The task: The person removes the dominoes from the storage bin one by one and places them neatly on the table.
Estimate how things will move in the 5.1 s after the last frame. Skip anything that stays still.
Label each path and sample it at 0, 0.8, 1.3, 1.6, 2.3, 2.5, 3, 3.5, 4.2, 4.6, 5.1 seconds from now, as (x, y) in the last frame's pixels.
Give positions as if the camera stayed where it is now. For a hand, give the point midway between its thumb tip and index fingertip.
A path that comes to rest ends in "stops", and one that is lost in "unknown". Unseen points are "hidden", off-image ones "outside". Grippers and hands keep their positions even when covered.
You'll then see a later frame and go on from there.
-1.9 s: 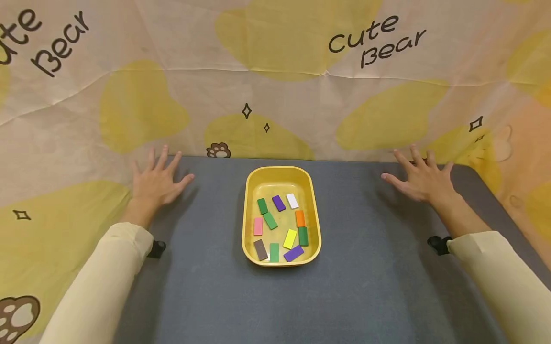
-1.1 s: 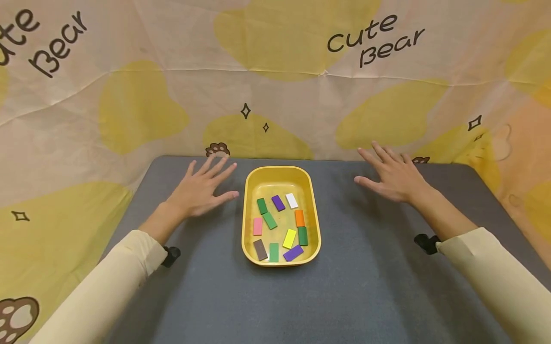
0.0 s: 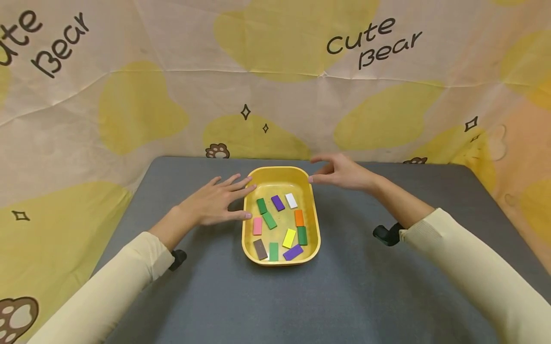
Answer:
white domino: (291, 201) (291, 201) (291, 201) (291, 201) (291, 201) (291, 201) (288, 203) (288, 205) (288, 204) (283, 206) (278, 208)
right hand: (306, 172) (291, 175) (283, 180) (279, 185) (277, 193) (277, 195) (278, 197) (280, 196) (282, 199) (280, 201) (276, 204)

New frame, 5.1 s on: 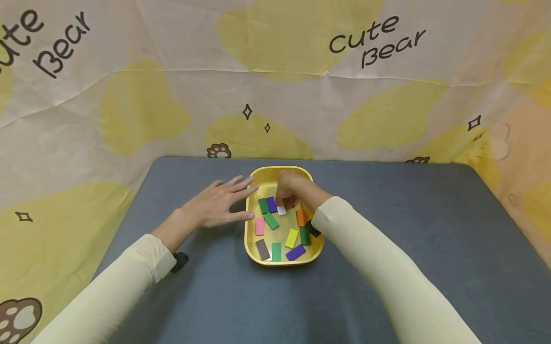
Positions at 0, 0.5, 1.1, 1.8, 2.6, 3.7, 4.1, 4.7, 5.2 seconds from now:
white domino: (281, 208) (282, 207) (282, 208) (279, 199) (311, 167) (344, 173) (343, 180) stops
right hand: (278, 204) (277, 203) (277, 202) (270, 192) (311, 162) (347, 172) (347, 178) stops

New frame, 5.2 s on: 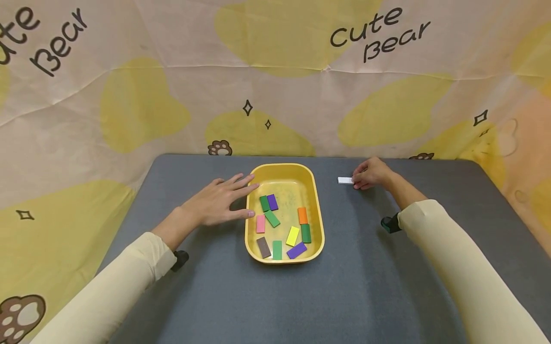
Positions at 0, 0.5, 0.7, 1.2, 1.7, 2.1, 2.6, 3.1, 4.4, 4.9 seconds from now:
right hand: (349, 179) (349, 178) (348, 173) (314, 158) (290, 172) (279, 175) (271, 185) (264, 189) (255, 199) (252, 203)

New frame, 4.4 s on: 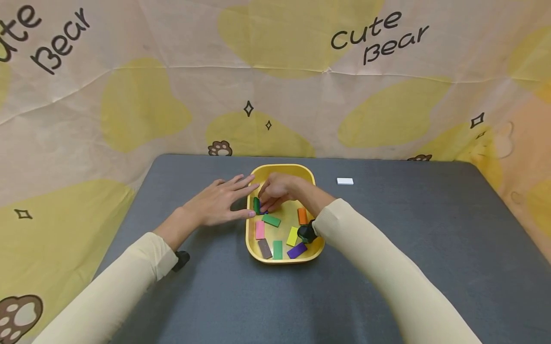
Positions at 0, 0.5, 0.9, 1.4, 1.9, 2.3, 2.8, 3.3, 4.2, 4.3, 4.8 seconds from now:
dark green domino: (257, 205) (254, 206) (253, 206) (254, 207) (270, 196) (288, 180) (318, 157) (347, 158) (365, 178) stops
right hand: (255, 200) (252, 203) (250, 204) (250, 204) (265, 188) (287, 174) (319, 154) (350, 155) (368, 175) stops

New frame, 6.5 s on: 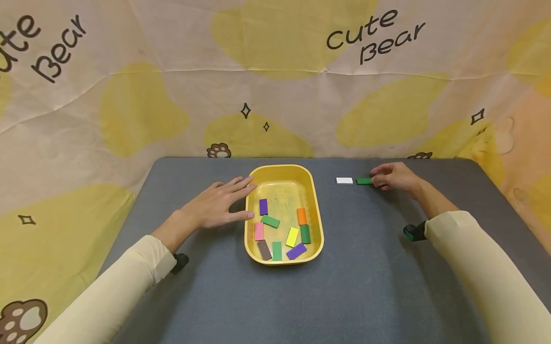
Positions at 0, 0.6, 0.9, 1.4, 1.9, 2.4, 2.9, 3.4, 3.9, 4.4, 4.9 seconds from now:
right hand: (368, 178) (346, 157) (322, 160) (288, 164) (275, 179) (266, 188) (262, 190) (256, 196) (250, 203) (251, 202) (263, 191)

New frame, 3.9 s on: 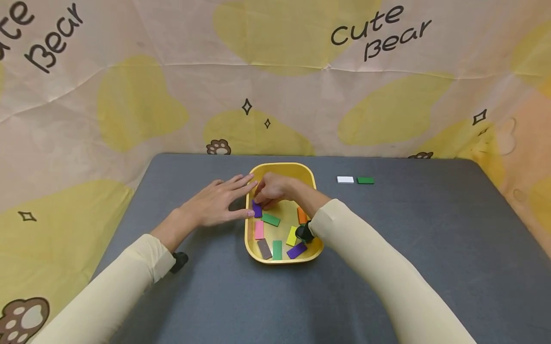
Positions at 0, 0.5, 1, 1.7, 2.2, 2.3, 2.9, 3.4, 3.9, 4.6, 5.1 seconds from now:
purple domino: (257, 209) (258, 209) (269, 197) (291, 179) (320, 170) (325, 171) (344, 186) stops
right hand: (250, 201) (251, 200) (264, 189) (290, 173) (323, 166) (327, 167) (346, 182) (351, 186) (349, 187) (351, 183) (335, 158)

